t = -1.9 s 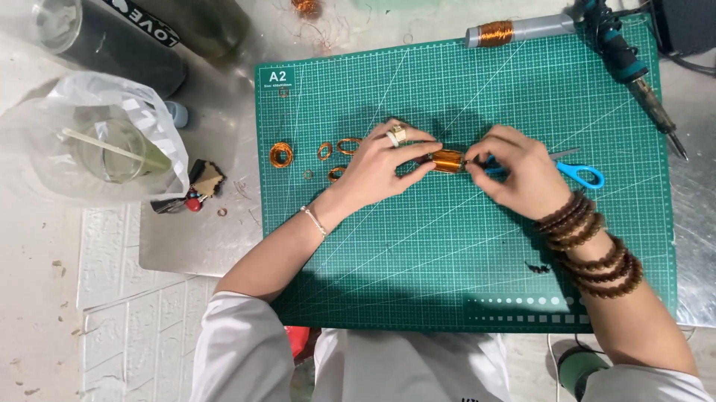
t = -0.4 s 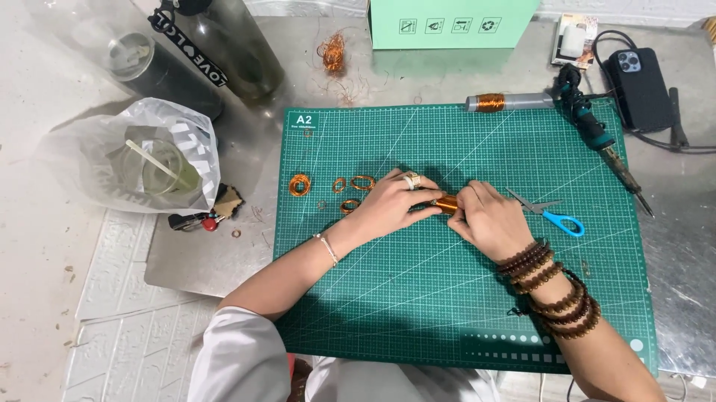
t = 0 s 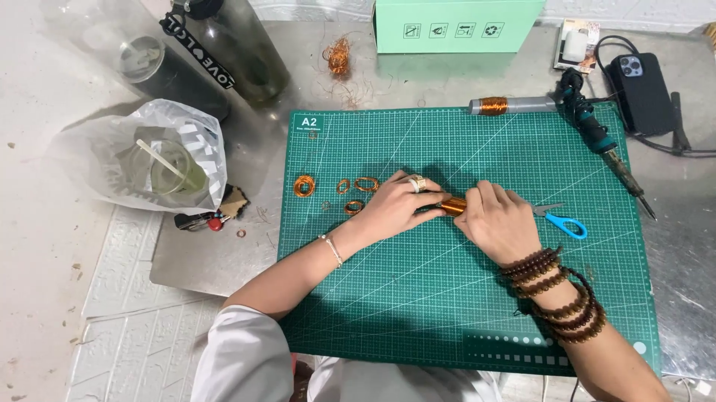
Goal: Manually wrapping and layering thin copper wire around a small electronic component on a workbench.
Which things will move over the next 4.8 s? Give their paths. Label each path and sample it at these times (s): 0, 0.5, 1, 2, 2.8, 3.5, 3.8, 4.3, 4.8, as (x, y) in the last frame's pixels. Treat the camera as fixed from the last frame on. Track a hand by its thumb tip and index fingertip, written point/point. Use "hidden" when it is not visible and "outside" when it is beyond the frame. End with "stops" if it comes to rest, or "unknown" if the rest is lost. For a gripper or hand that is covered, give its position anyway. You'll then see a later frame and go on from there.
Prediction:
right hand: (473, 209)/(476, 207) (465, 207)/(468, 201) (464, 214)/(468, 218) (483, 212)/(489, 214) (488, 194)/(491, 197) (474, 206)/(473, 205) (478, 204)/(479, 205) (478, 209)/(483, 215) (478, 212)/(482, 218)

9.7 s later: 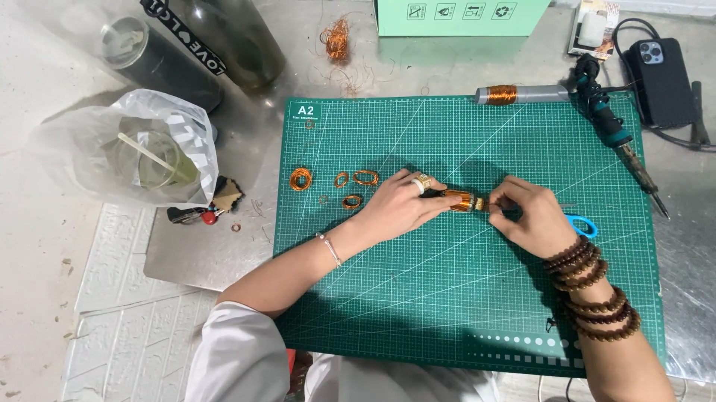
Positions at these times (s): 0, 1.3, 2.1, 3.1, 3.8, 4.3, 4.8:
right hand: (491, 207)/(491, 209) (468, 202)/(468, 202) (477, 201)/(478, 204) (500, 192)/(499, 189) (482, 206)/(480, 203) (481, 209)/(480, 209) (480, 208)/(482, 210)

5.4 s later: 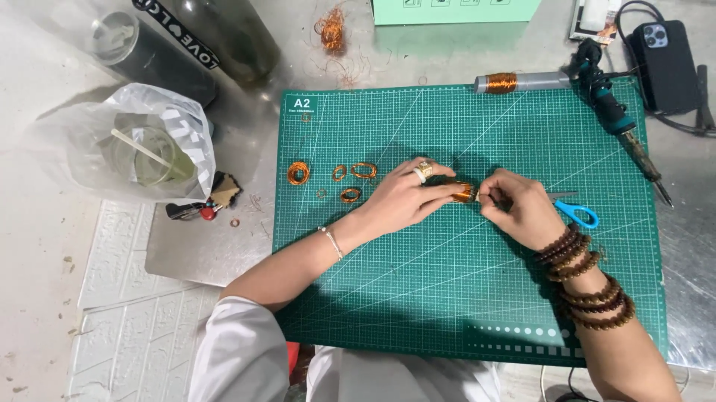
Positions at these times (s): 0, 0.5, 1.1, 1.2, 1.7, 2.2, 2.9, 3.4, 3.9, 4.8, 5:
left hand: (449, 200)/(460, 189) (463, 191)/(461, 187) (454, 188)/(450, 187) (454, 188)/(450, 187) (454, 188)/(451, 188) (453, 189)/(451, 187) (453, 191)/(451, 187) (447, 189)/(444, 188) stops
right hand: (482, 197)/(483, 199) (484, 194)/(484, 196) (471, 189)/(473, 189) (473, 189)/(476, 189) (486, 192)/(487, 187) (470, 193)/(474, 197) (471, 192)/(475, 199) (468, 191)/(468, 193) stops

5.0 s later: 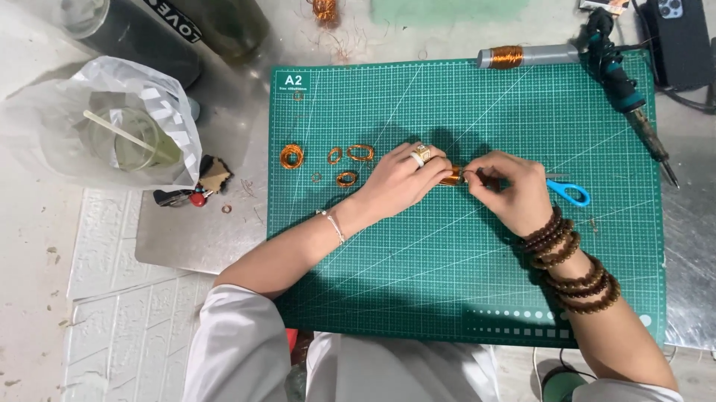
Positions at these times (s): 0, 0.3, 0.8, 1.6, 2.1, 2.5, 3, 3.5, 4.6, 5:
right hand: (465, 172)/(466, 172) (468, 172)/(468, 171) (470, 174)/(470, 174) (467, 172)/(465, 175) (465, 175)/(463, 177) (470, 178)/(466, 177) (469, 180)/(460, 180) stops

